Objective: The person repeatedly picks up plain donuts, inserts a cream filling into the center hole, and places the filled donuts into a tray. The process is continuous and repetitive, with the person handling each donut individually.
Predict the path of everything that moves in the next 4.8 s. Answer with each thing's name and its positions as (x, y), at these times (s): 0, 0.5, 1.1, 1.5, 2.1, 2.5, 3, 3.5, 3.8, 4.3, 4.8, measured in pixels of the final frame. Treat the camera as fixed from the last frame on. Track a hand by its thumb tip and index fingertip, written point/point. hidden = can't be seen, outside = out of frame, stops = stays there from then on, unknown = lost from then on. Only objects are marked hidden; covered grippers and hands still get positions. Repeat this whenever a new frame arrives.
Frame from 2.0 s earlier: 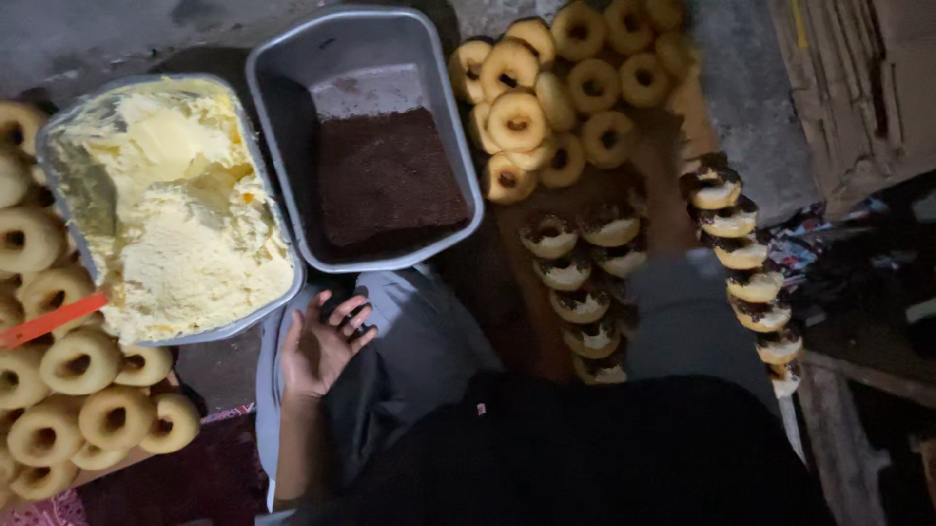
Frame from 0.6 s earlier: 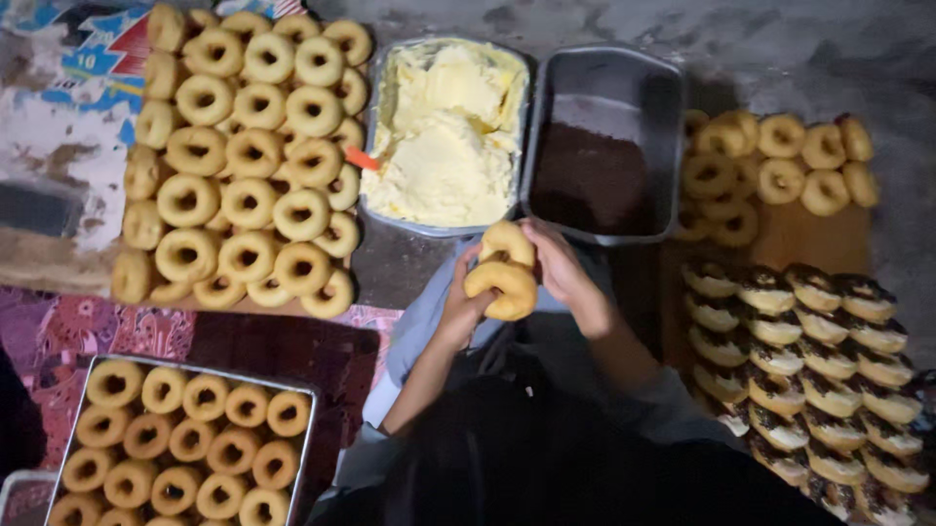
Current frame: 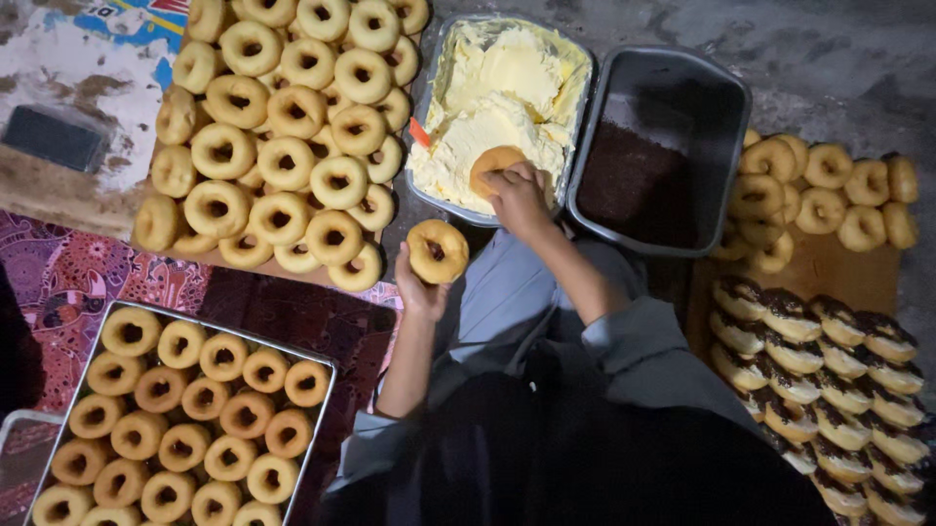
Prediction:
ring donut: (499, 172) (496, 183) (478, 255) (518, 260) (587, 237) (602, 200) (617, 202) (755, 297) (846, 339) (900, 317) (890, 328)
ring donut: (436, 251) (445, 247) (452, 248) (493, 253) (517, 259) (514, 253) (533, 284) (519, 280) (520, 283) (521, 286) (541, 297)
left hand: (398, 245)/(426, 235) (411, 249)/(435, 233) (434, 239)/(464, 230) (478, 243)/(496, 228) (481, 245)/(510, 234) (479, 241)/(508, 232) (501, 264)/(530, 265) (487, 260)/(514, 261) (492, 263)/(517, 261) (495, 266)/(521, 265) (520, 281)/(540, 280)
right hand: (486, 204)/(477, 181) (478, 214)/(471, 191) (496, 281)/(484, 251) (519, 285)/(526, 272) (563, 264)/(580, 233) (606, 212)/(612, 185) (616, 208)/(621, 188) (796, 311)/(783, 300) (879, 359)/(868, 346) outside (879, 284)/(880, 272)

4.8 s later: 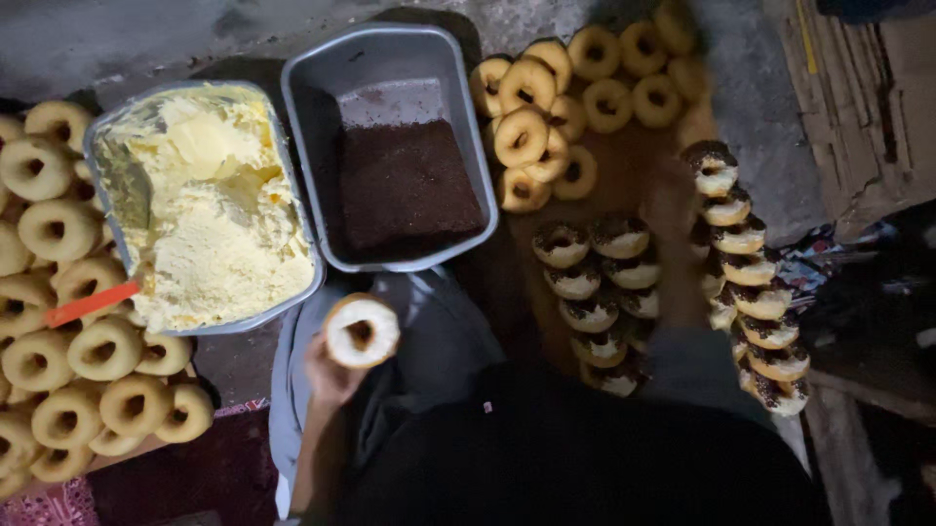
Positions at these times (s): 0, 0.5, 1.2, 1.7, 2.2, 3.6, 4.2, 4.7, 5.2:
ring donut: (360, 332) (394, 207) (446, 218) (675, 180) (669, 185) stops
plain golden donut: (521, 137) (521, 137) (521, 137) (521, 137) (521, 137) (521, 137) (521, 137) (557, 124) (604, 100)
left hand: (327, 330)/(353, 313) (299, 309)/(327, 293) (277, 318)/(306, 300) (294, 308)/(327, 290) (300, 309)/(335, 288) (301, 307)/(338, 285) (299, 301)/(335, 284) (294, 302)/(331, 283) (291, 304)/(326, 285)
right hand: (663, 150)/(663, 133) (408, 194)/(402, 182) (479, 207)/(466, 199) (688, 182)/(693, 176) (730, 177)/(749, 169) (595, 165)/(651, 137) (581, 113)/(611, 115) (565, 125)/(602, 113) (602, 122)/(634, 120)

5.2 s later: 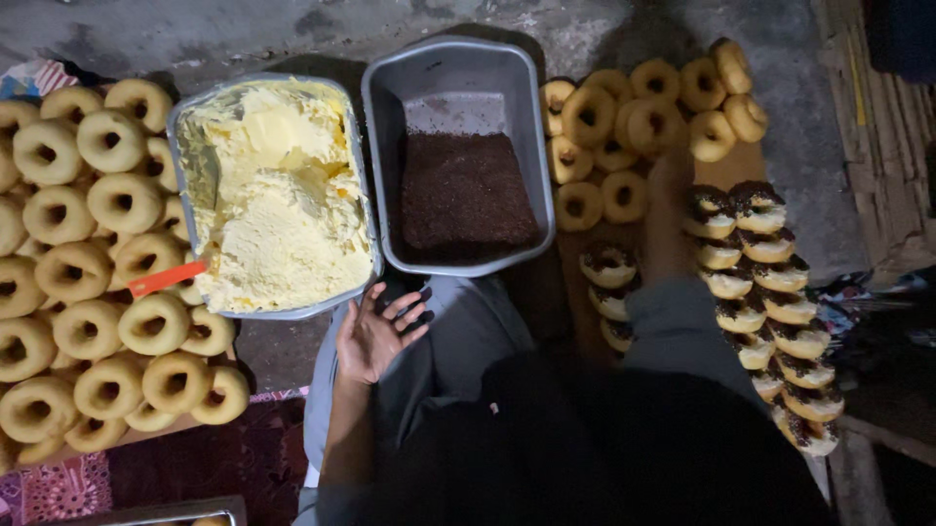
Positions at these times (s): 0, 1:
left hand: (349, 300)/(382, 284) (364, 314)/(392, 297)
right hand: (644, 147)/(674, 147) (594, 167)/(605, 172)

